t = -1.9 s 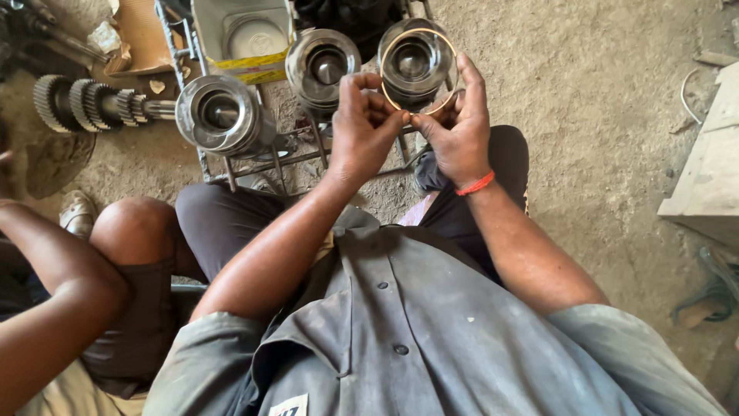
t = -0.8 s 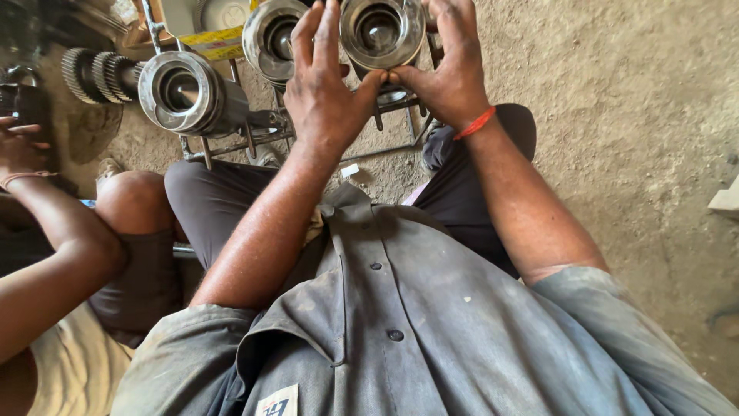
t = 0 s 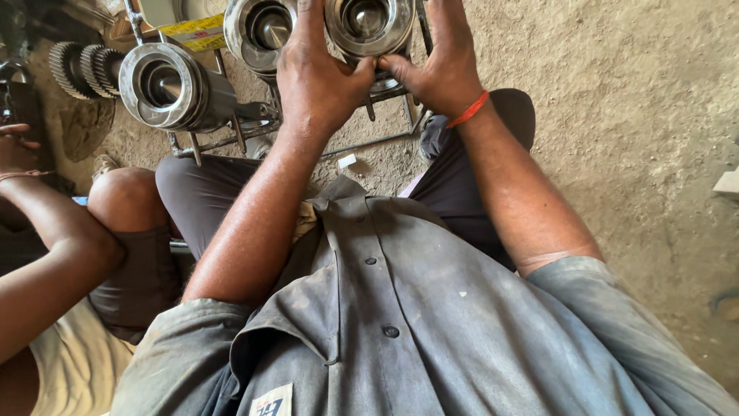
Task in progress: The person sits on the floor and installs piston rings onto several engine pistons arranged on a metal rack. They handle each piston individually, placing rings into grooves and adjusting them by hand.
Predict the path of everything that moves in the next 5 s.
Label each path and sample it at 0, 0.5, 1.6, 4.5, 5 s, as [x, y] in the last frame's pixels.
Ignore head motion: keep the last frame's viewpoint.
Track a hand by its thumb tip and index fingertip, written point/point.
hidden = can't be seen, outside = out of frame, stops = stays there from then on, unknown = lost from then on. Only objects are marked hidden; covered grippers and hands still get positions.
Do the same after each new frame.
right hand: [382, 62]/outside [383, 66]/outside [382, 70]/outside [412, 51]/outside [384, 66]/outside

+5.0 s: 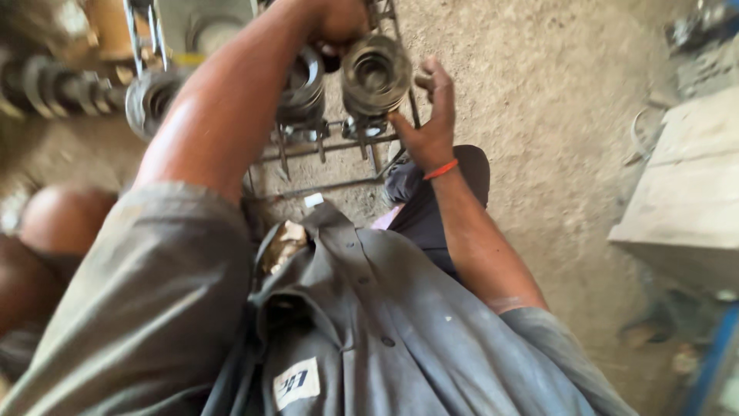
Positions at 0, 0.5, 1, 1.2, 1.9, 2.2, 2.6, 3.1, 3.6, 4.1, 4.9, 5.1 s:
copper-toned piston ring: [376, 76] [364, 77] [355, 80] [354, 80] [387, 70] [401, 63] [409, 62] [407, 63] [408, 62] [396, 72] stops
left hand: [370, 47]/[365, 57] [353, 39]/[350, 43] [328, 51]/[328, 55] [332, 48]/[331, 55] [371, 64]/[373, 60] outside [402, 114]/[401, 100] [396, 119]/[392, 85] [409, 146]/[379, 85] [391, 139]/[360, 84] [390, 138]/[361, 91] [390, 137]/[362, 90]
right hand: [385, 116]/[430, 57] [388, 113]/[430, 49] [381, 114]/[421, 51] [395, 103]/[415, 57] [416, 55]/[400, 48] outside/[397, 24] [379, 20]/[381, 37] [368, 21]/[387, 26] outside/[420, 26] [426, 123]/[430, 77] [415, 106]/[426, 72] [418, 108]/[428, 73]

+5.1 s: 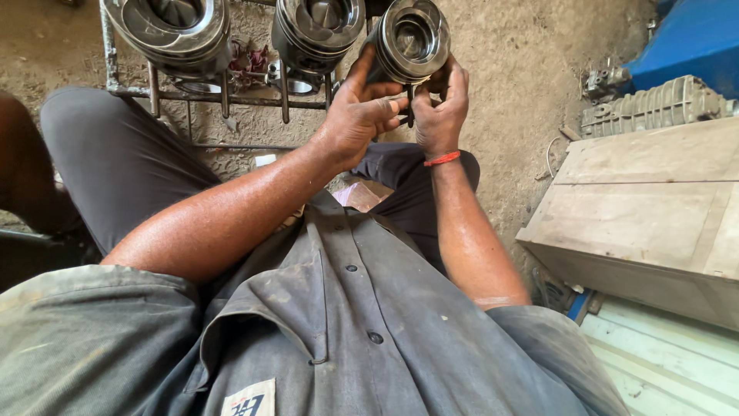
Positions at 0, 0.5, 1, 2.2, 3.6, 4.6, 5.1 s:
copper-toned piston ring: [412, 43] [415, 42] [413, 45] [398, 53] hidden hidden hidden
left hand: [394, 107]/[366, 48] [386, 111]/[365, 42] [392, 139]/[370, 62] [379, 130]/[354, 49] [385, 126]/[393, 96] [374, 125]/[381, 102] [366, 123]/[373, 98]
right hand: [420, 84]/[440, 51] [428, 100]/[441, 51] [436, 97]/[438, 39] [394, 132]/[411, 97] outside outside outside

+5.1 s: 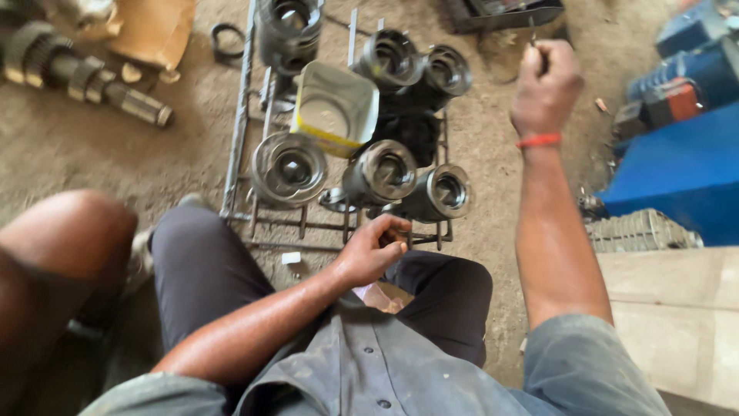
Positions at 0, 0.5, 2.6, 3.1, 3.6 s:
thin dark piston ring: [532, 37] [471, 220] [426, 215] hidden hidden
left hand: [402, 247]/[408, 229] [441, 214]/[442, 206] unknown
right hand: [527, 44]/[525, 50] [509, 213]/[505, 211] [431, 221]/[446, 213] [436, 220]/[447, 209] [431, 208]/[426, 207]

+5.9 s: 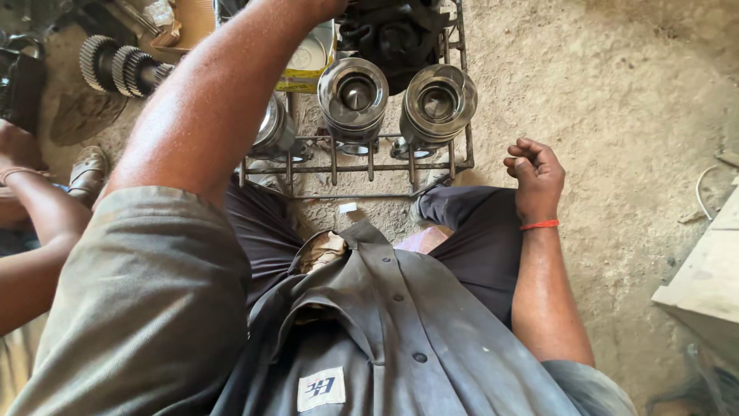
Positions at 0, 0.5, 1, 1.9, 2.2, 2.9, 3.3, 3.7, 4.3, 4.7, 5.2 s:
dark grey piston ring: hidden hidden hidden [470, 62] [431, 106] [445, 101] [442, 97] [440, 101] [442, 99] hidden hidden
right hand: [521, 160]/[521, 143] [521, 163]/[520, 147] [526, 145]/[524, 135] [488, 116]/[488, 102] [474, 136]/[480, 123] [468, 126]/[482, 113] [453, 138]/[475, 109] [453, 135]/[473, 109] [453, 130]/[477, 100] [451, 115]/[477, 89] [452, 107]/[474, 79]

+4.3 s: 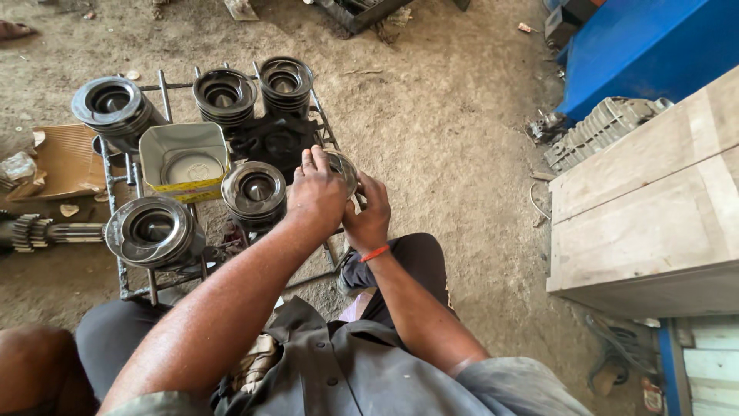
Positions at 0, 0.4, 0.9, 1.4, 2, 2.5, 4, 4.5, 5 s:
thin wire spring ring: [193, 174] [193, 174] [193, 174] [193, 174] hidden hidden hidden [199, 142] [200, 131]
left hand: [338, 198]/[327, 177] [341, 192]/[334, 176] [352, 185]/[340, 164] [354, 175]/[339, 159] [340, 204]/[335, 173] [321, 142]/[315, 123] [130, 313]/[125, 316] [140, 308]/[135, 311] [142, 310]/[137, 313]
right hand: [349, 198]/[359, 171] [343, 188]/[357, 165] [342, 181]/[352, 158] [342, 184]/[347, 159] [352, 201]/[346, 162] [330, 214]/[315, 154] [205, 133]/[210, 134] [188, 122]/[190, 118] [205, 102]/[210, 99]

